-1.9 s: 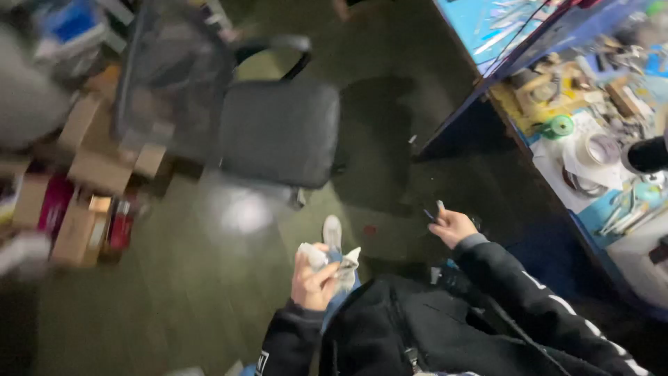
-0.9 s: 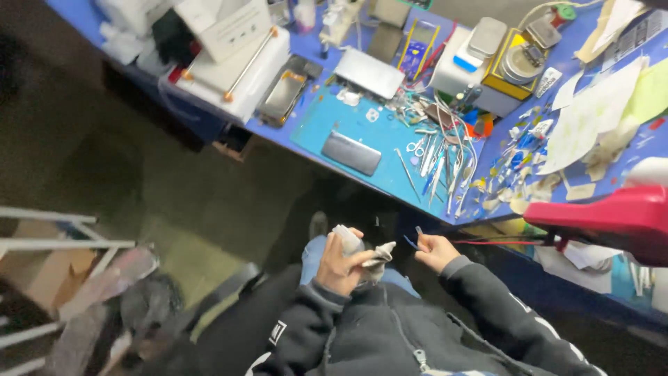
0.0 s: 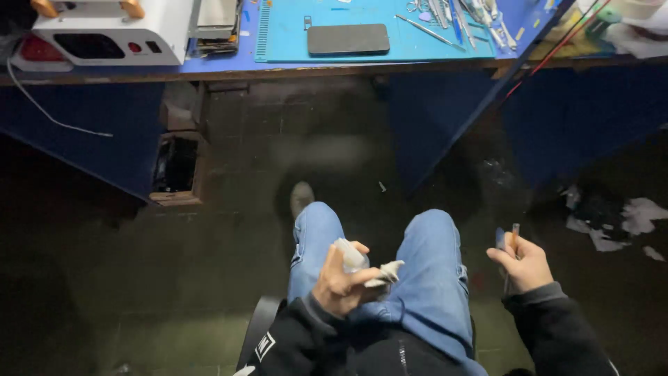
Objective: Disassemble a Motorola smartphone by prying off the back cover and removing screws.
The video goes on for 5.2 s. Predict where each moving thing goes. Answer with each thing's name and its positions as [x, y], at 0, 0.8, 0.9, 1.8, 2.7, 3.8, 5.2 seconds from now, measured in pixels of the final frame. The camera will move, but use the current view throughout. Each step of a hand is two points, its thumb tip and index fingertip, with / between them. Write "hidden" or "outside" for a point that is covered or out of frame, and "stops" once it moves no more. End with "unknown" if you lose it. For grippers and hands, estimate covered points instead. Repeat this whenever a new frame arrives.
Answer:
clear spray bottle: [354, 258] [337, 142] [333, 121] outside outside outside outside
grey cleaning cloth: [384, 275] [364, 135] [366, 121] outside outside outside outside
thin orange-handled brush: [514, 242] [499, 63] [496, 28] outside outside outside outside
flat dark blue blade tool: [501, 242] hidden hidden hidden hidden [477, 12] outside
left hand: [380, 294]/[385, 276] [344, 166]/[358, 143] [346, 150]/[359, 127] [325, 1]/outside outside outside outside
right hand: [489, 253]/[507, 259] [480, 55]/[501, 54] [477, 49]/[495, 51] outside outside outside outside

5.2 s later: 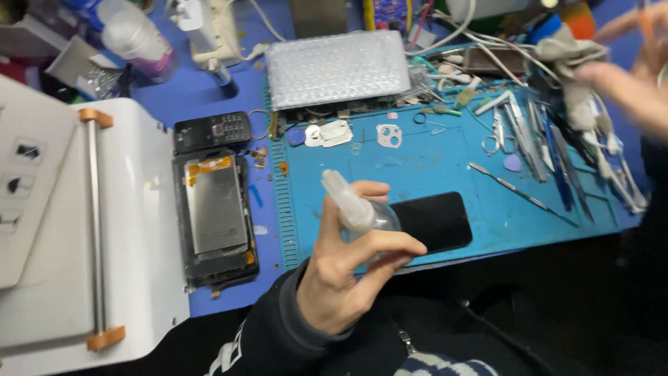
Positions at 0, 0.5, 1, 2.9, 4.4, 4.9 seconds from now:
clear spray bottle: [365, 212] [350, 159] [163, 70] stops
grey cleaning cloth: [572, 68] [561, 105] stops
left hand: [404, 260]/[415, 242] [362, 254]/[361, 226] [303, 334]/[303, 323] [239, 367]/outside unknown
right hand: [590, 71]/[624, 63] [343, 187]/[360, 152] [128, 37]/[133, 21] [442, 181]/[444, 105] unknown

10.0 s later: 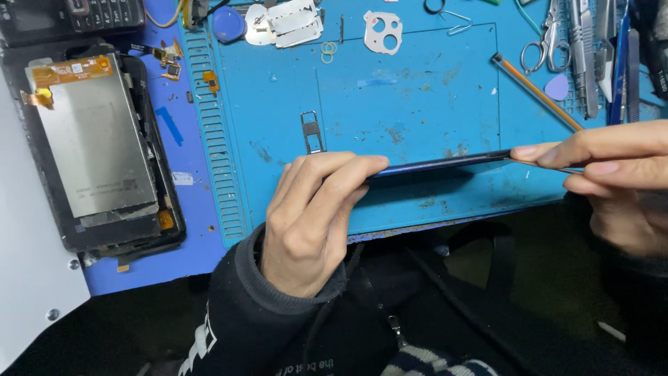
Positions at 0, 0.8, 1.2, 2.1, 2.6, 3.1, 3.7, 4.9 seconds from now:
blue Motorola smartphone: [430, 165] [435, 161] [440, 162] [435, 153] [433, 153] [434, 154] [431, 150] [355, 160]
metal pry spatula: [579, 172] [616, 169] [599, 182] [605, 229] [598, 239] [584, 252] [556, 284] [534, 263]
left hand: [357, 186]/[374, 156] [347, 184]/[375, 155] [335, 197]/[378, 158] [340, 201]/[380, 162] [338, 199]/[379, 162] [340, 199]/[379, 161] [343, 198]/[385, 159] [344, 192]/[312, 167]
right hand: [573, 172]/[578, 163] [553, 159]/[548, 168] [562, 170]/[573, 159] [558, 193]/[534, 184] [538, 210]/[543, 193] [542, 216]/[520, 191] [491, 208]/[498, 211] [437, 188]/[473, 192]

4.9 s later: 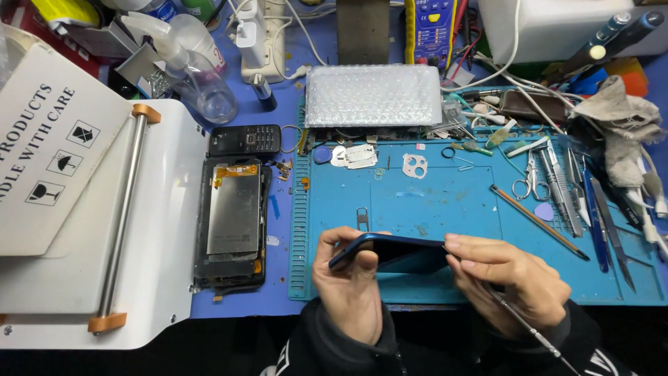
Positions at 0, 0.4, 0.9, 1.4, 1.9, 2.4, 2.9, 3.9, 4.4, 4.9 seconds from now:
blue Motorola smartphone: [391, 253] [373, 260] [371, 264] [365, 268] [363, 257] [363, 241] [354, 244] [362, 241] [369, 244] [372, 249]
metal pry spatula: [517, 319] [496, 336] [500, 336] [499, 357] [491, 336] [484, 286] [478, 266] [467, 251] hidden hidden
purple plastic pick: [544, 212] [544, 212] [544, 212] [544, 212] [544, 212] [544, 212] [544, 212] [463, 219] [427, 218] [419, 227]
left hand: [383, 252]/[363, 236] [417, 254]/[382, 239] [407, 248]/[377, 248] [390, 250]/[368, 258] [401, 244]/[371, 248] [368, 221]/[363, 217] [357, 228]/[351, 217] [375, 229]/[357, 230] [391, 232]/[370, 236] [396, 236]/[369, 236]
right hand: [447, 259]/[467, 259] [440, 271]/[459, 269] [440, 279]/[454, 275] [429, 291]/[449, 288] [425, 275]/[438, 271] [455, 270]/[468, 233] [567, 222]/[565, 208] [497, 229]/[497, 210] [435, 230]/[432, 200] [438, 237]/[439, 224]

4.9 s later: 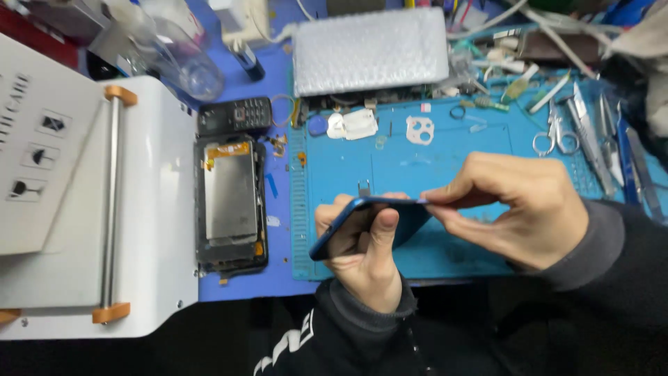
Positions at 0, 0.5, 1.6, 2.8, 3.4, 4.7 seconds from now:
blue Motorola smartphone: [367, 227] [376, 230] [381, 241] [379, 227] [374, 216] [351, 224]
purple plastic pick: [420, 201] [425, 196] [423, 206] [416, 197] hidden [482, 179]
left hand: [392, 213]/[365, 213] [415, 213]/[394, 200] [416, 253]/[407, 193] [394, 207]/[393, 193] [349, 201]/[360, 180] [298, 212]/[322, 196]
right hand: [441, 210]/[441, 196] [443, 213]/[445, 197] [443, 223]/[444, 202] [435, 209]/[441, 190] [467, 212]/[459, 188] [471, 191]/[451, 172]

